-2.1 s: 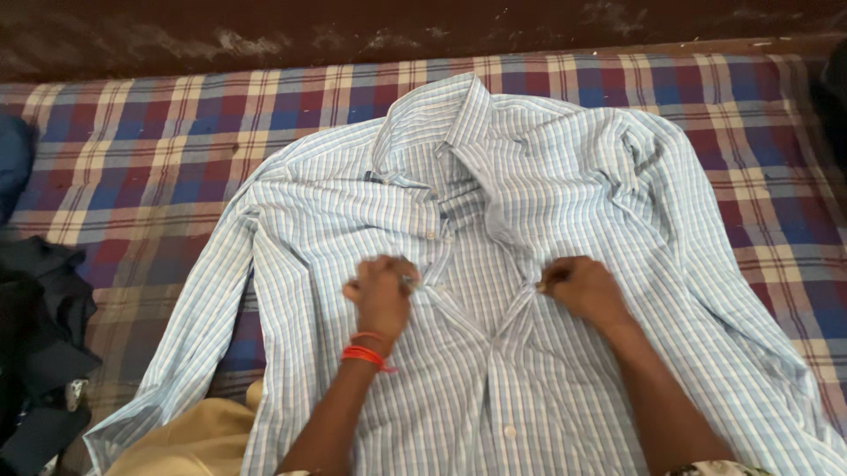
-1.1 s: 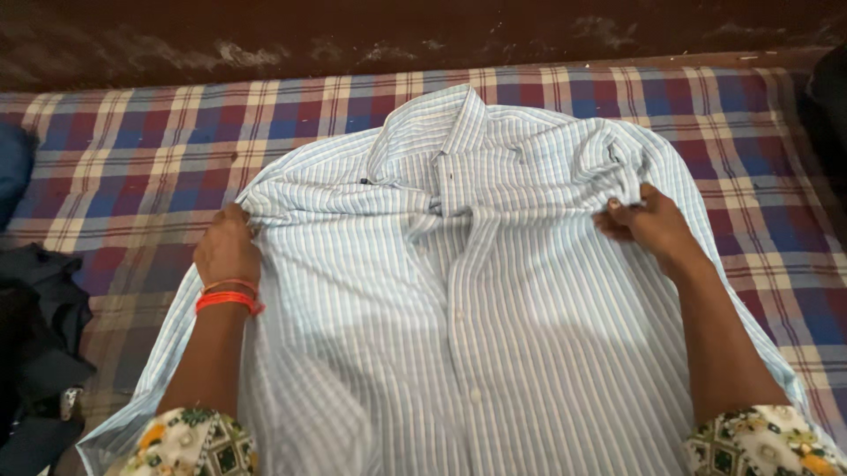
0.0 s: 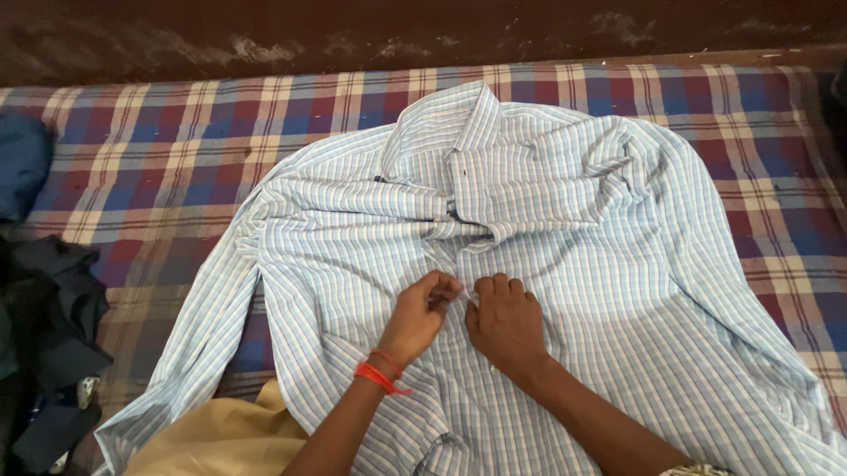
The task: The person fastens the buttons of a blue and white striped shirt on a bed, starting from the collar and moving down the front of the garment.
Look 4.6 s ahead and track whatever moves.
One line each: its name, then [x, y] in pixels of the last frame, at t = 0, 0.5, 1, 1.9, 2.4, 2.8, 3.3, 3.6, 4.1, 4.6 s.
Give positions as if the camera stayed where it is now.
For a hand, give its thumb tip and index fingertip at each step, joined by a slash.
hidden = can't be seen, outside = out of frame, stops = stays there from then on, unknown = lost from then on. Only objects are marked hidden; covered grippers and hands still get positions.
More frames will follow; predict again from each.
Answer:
left hand: [439, 309]/[457, 298] [455, 314]/[461, 264] [463, 304]/[463, 285] [464, 299]/[464, 289] [421, 284]/[421, 276] [477, 310]/[474, 308] [495, 325]/[505, 315] [500, 306]/[492, 280] [495, 297]/[486, 289] [498, 294]/[493, 287]
right hand: [469, 307]/[482, 292] [479, 306]/[484, 293] [483, 297]/[485, 296] [485, 292]/[488, 288] [527, 276]/[535, 270] [508, 297]/[518, 304] [500, 306]/[514, 293] [514, 286]/[520, 268] [516, 295]/[524, 265] [515, 300]/[526, 268]

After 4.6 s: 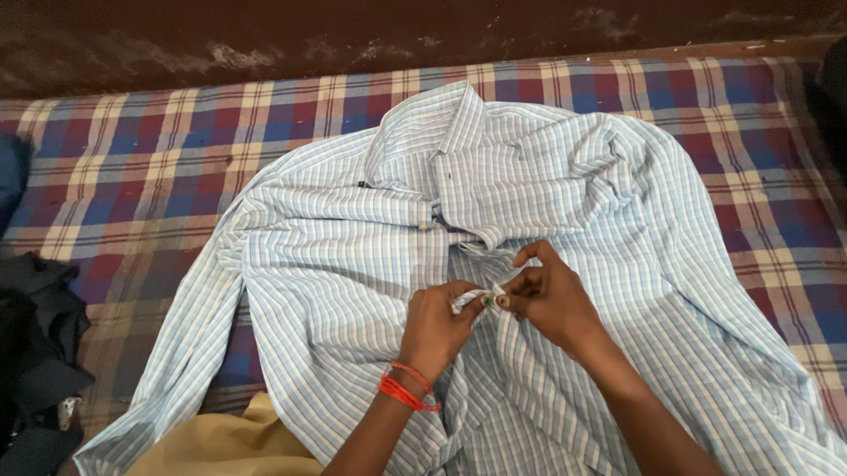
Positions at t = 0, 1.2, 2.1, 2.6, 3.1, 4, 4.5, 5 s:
blue and white striped shirt: [461, 278] [461, 280] [464, 292] [537, 264] [583, 196] [606, 75] [655, 23] [675, 43]
left hand: [486, 296]/[481, 289] [472, 292]/[477, 288] [526, 239]/[507, 244] [521, 18]/[481, 41] outside unknown
right hand: [503, 301]/[513, 269] [523, 279]/[544, 261] [545, 260]/[564, 205] [753, 51]/[736, 49] unknown

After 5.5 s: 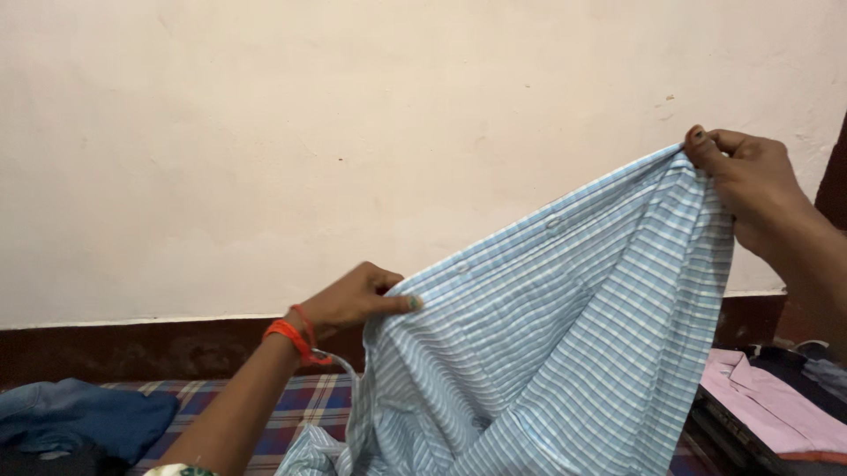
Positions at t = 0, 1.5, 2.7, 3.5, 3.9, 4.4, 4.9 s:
blue and white striped shirt: [549, 357] [540, 350] [544, 345] [521, 339] [501, 328] [485, 290] [489, 249]
left hand: [416, 313]/[417, 306] [444, 276]/[430, 251] [476, 332]/[462, 323] [391, 243]/[374, 256] [345, 212]/[329, 186] [296, 134]/[298, 133] [269, 8]/[266, 15]
right hand: [694, 138]/[680, 158] [591, 216]/[590, 223] [564, 190]/[564, 189] [639, 167]/[641, 183] [618, 218]/[623, 212] [626, 151]/[648, 159] [615, 103]/[643, 100]

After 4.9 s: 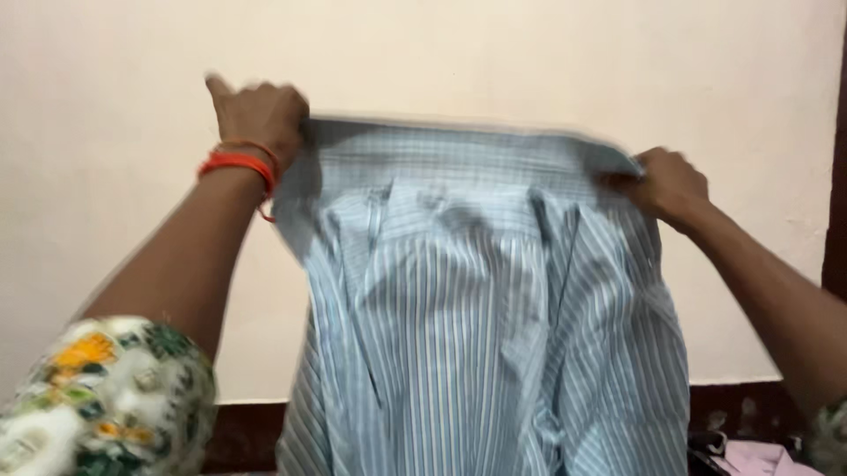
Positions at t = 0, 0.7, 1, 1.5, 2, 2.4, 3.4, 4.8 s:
blue and white striped shirt: [483, 317] [448, 290] [454, 307] [456, 350] [458, 381] [446, 389] [470, 402] [521, 391]
left hand: [290, 108]/[287, 114] [265, 113]/[258, 112] [301, 164]/[286, 166] [335, 202]/[330, 205] [461, 266]/[430, 228] [396, 243]/[383, 221] [326, 259]/[322, 225] [457, 471]/[464, 455]
right hand: [594, 183]/[620, 180] [588, 141]/[602, 140] [584, 171]/[611, 187] [548, 197]/[550, 209] [461, 221]/[455, 224] [466, 350]/[480, 333] [561, 350]/[571, 303] [544, 234]/[552, 234]

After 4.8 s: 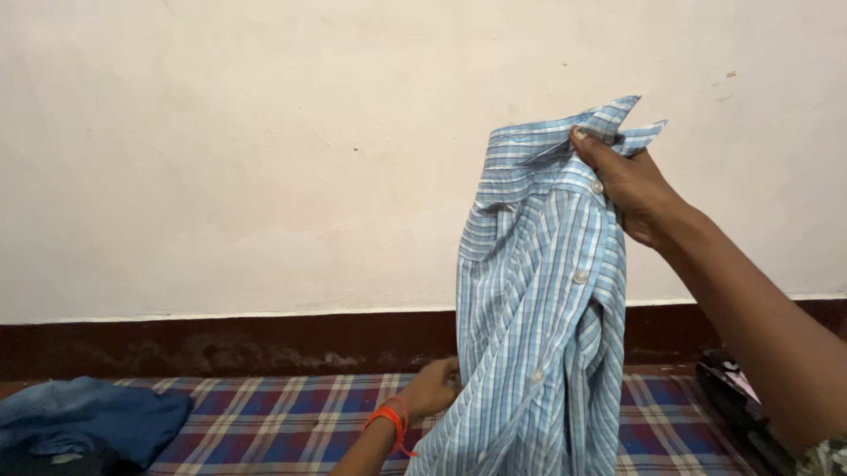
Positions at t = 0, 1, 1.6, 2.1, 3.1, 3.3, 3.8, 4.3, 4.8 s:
blue and white striped shirt: [540, 311] [557, 317] [519, 333] [582, 320] [597, 323] [572, 332] [578, 316] [593, 319] [569, 343]
left hand: [471, 384]/[477, 369] [489, 391]/[486, 378] [369, 252]/[351, 256] [448, 319]/[445, 299] [437, 343]/[432, 342] [376, 259]/[375, 257] [484, 294]/[462, 273] [475, 361]/[483, 348] [461, 321]/[464, 284]
right hand: [577, 137]/[583, 139] [600, 127]/[593, 131] [657, 132]/[654, 140] [647, 120]/[638, 126] [723, 112]/[711, 117] [729, 139]/[724, 143] [679, 87]/[672, 94] [670, 109]/[665, 115] [706, 142]/[707, 151]

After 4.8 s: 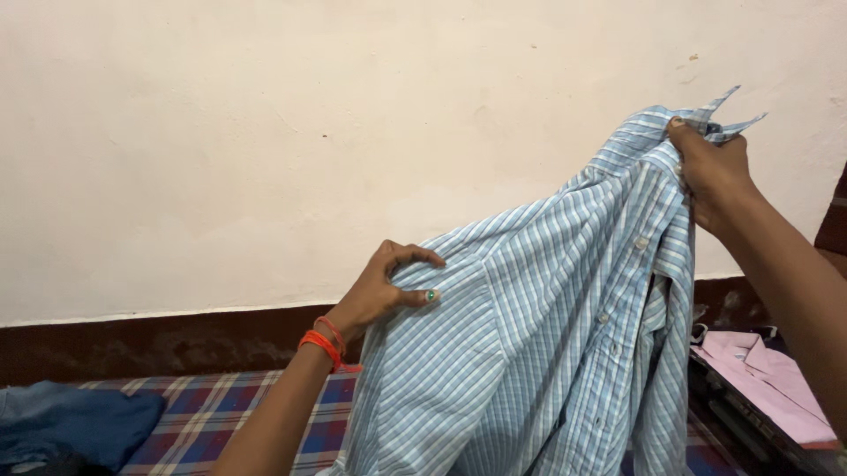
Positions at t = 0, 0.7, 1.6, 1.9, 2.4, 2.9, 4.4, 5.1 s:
blue and white striped shirt: [543, 324] [540, 327] [481, 308] [487, 294] [460, 263] [465, 173] outside outside
left hand: [436, 307]/[439, 269] [407, 257]/[402, 250] [495, 183]/[486, 174] [481, 172]/[471, 148] [335, 107]/[328, 89] outside [354, 408]/[341, 376] [233, 446]/[228, 436]
right hand: [673, 124]/[674, 132] [659, 128]/[657, 137] [494, 120]/[501, 124] [496, 207]/[501, 153] [580, 109]/[573, 104] outside [539, 395]/[550, 362] [690, 347]/[703, 333]

